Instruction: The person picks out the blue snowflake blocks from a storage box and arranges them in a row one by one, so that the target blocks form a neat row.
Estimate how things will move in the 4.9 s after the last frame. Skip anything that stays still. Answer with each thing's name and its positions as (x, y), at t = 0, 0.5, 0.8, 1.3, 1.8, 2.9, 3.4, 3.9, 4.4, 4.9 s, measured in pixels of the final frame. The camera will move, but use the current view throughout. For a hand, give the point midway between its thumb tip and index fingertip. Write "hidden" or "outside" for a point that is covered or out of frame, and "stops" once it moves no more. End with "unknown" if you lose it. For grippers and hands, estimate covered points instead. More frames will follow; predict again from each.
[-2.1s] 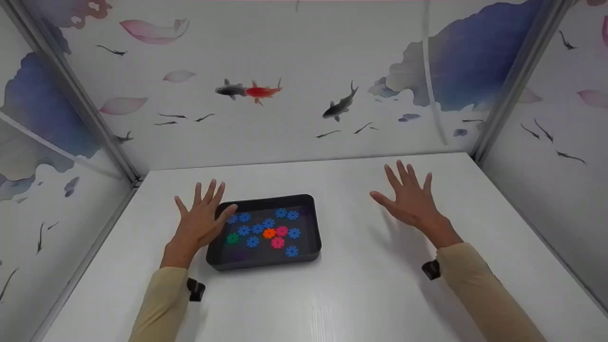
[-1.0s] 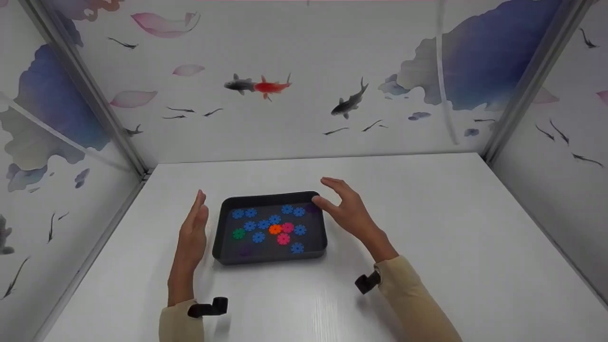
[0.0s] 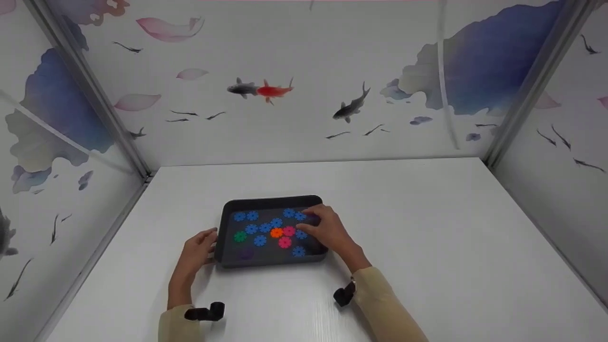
blue snowflake block: (301, 234) (301, 234) (301, 232) (301, 232) (300, 234) (301, 234) (306, 223) (333, 203) (345, 207) (349, 212)
right hand: (304, 220) (303, 228) (303, 229) (303, 232) (304, 234) (305, 235) (310, 224) (336, 205) (348, 208) (352, 213)

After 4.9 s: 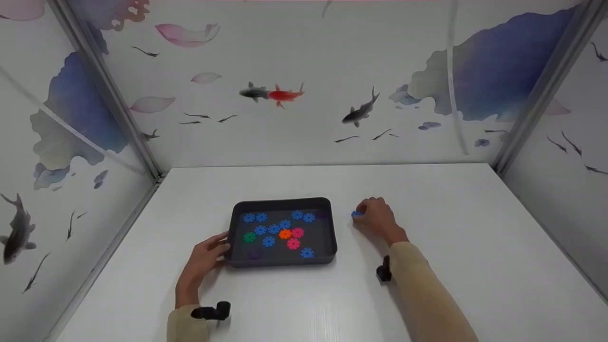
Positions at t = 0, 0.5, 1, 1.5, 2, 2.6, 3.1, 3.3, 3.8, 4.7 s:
blue snowflake block: (307, 253) (307, 253) (307, 253) (307, 253) (307, 252) (307, 247) (305, 246) (305, 246) (305, 245) (327, 215)
right hand: (360, 216) (342, 207) (317, 229) (312, 248) (311, 252) (312, 246) (311, 247) (311, 247) (310, 247) (335, 218)

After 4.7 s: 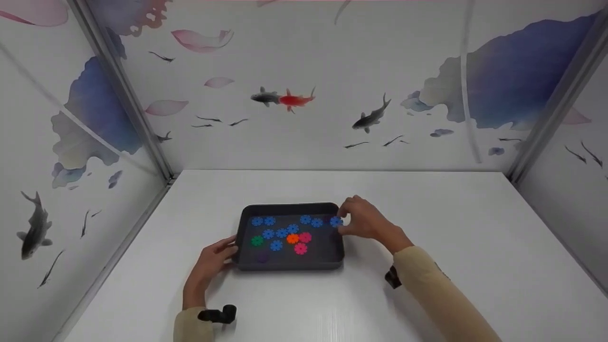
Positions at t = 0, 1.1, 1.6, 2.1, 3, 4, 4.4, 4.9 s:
blue snowflake block: (335, 221) (379, 222) stops
right hand: (343, 224) (383, 224) (381, 224) (367, 207) (321, 220) (320, 224) stops

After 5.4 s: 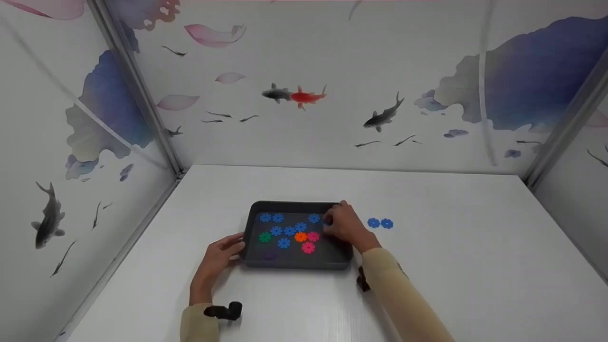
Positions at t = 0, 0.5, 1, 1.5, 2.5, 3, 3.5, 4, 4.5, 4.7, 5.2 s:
blue snowflake block: (324, 223) (325, 222) (325, 224) (325, 224) (376, 205) (399, 218) (400, 224) stops
right hand: (328, 225) (329, 224) (330, 225) (330, 225) (380, 210) (403, 221) (403, 224) (358, 200) (324, 202) (321, 207) (321, 215)

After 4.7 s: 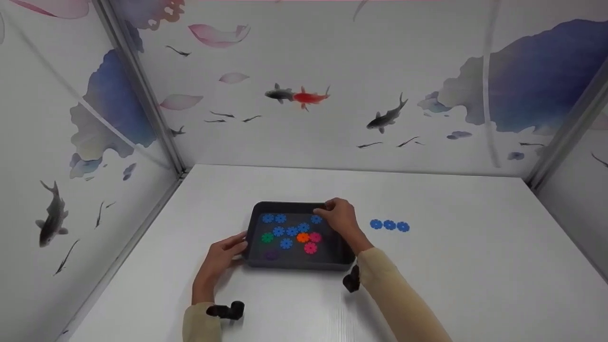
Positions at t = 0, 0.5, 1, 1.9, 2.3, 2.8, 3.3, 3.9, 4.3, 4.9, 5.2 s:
blue snowflake block: (316, 219) (315, 219) (315, 219) (315, 220) (316, 220) (315, 220) (318, 208) (346, 204) (382, 201) (414, 215) (419, 223)
right hand: (324, 208) (324, 216) (321, 218) (321, 221) (321, 222) (320, 226) (326, 212) (355, 208) (389, 208) (421, 219) (425, 226)

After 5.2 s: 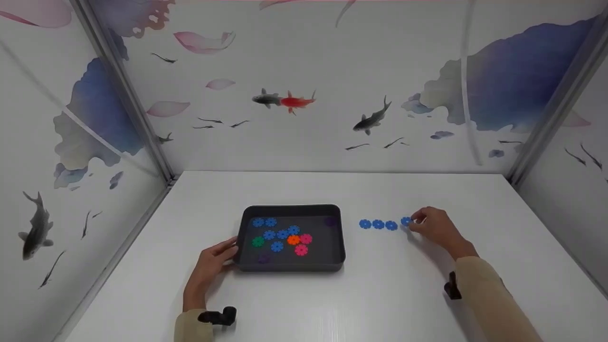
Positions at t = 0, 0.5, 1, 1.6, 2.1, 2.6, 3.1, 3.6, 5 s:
right hand: (413, 224) (410, 229) (391, 207) (330, 210) (307, 215) (300, 224) (298, 228) stops

